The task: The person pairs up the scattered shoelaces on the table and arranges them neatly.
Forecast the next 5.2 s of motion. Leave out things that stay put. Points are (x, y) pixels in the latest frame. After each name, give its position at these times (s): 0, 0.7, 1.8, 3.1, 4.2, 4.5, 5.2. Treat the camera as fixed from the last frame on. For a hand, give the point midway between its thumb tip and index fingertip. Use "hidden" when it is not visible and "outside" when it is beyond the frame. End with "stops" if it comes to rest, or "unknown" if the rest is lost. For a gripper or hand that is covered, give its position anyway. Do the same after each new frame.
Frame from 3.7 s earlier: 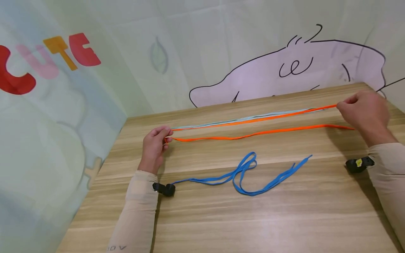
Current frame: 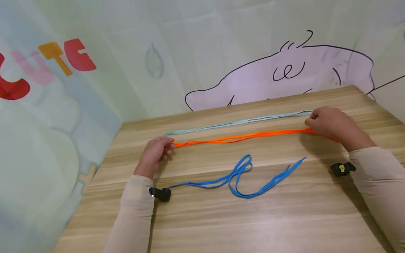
left hand: (166, 140) (174, 140) (195, 147) (213, 156) (221, 157) (225, 159) (228, 162)
right hand: (300, 124) (286, 131) (256, 151) (237, 171) (239, 169) (236, 164) (231, 161)

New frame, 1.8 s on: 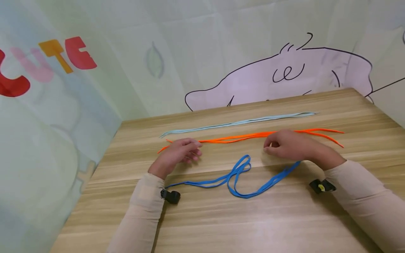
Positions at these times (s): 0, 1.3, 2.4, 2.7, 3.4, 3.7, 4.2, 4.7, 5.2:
blue shoelace: (243, 158) (243, 158) (241, 163) (238, 162) (237, 163) (237, 161) (241, 155) (246, 152) (246, 148)
left hand: (194, 147) (212, 156) (221, 157) (224, 159) (227, 162) (228, 164) (225, 164) (225, 169) (224, 162)
right hand: (256, 151) (236, 171) (238, 169) (235, 164) (231, 161) (231, 159) (234, 152) (239, 146) (242, 143)

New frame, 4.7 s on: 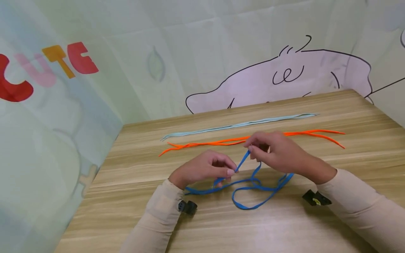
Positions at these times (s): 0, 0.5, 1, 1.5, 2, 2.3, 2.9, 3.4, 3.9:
blue shoelace: (247, 154) (247, 150) (244, 146) (246, 144) (246, 139) (244, 133) (244, 130) stops
left hand: (227, 172) (225, 165) (217, 153) (208, 147) (204, 143) (197, 139) (193, 138) stops
right hand: (240, 149) (243, 145) (244, 146) (246, 145) (249, 140) (257, 132) (269, 122) (276, 117) (277, 116)

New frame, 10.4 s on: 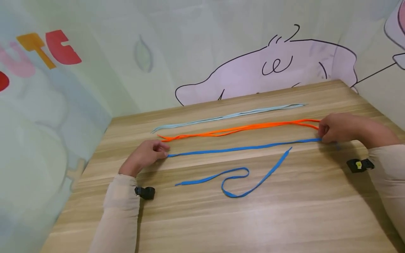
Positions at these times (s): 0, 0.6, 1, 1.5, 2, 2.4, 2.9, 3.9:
left hand: (162, 151) (163, 146) (166, 144) (173, 147) (179, 148) (192, 157) (203, 169) (203, 178)
right hand: (313, 137) (306, 133) (295, 133) (286, 140) (282, 148) (280, 152) (281, 152) (284, 155)

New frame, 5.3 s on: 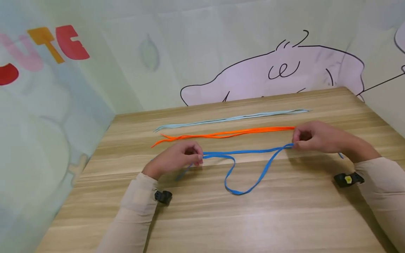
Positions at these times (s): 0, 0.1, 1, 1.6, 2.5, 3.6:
blue shoelace: (230, 190) (231, 190) (241, 189) (243, 179) (240, 154) (243, 146)
left hand: (194, 157) (193, 156) (183, 150) (178, 148) (169, 142) (169, 144)
right hand: (285, 146) (284, 143) (287, 137) (294, 121) (303, 114) (309, 116)

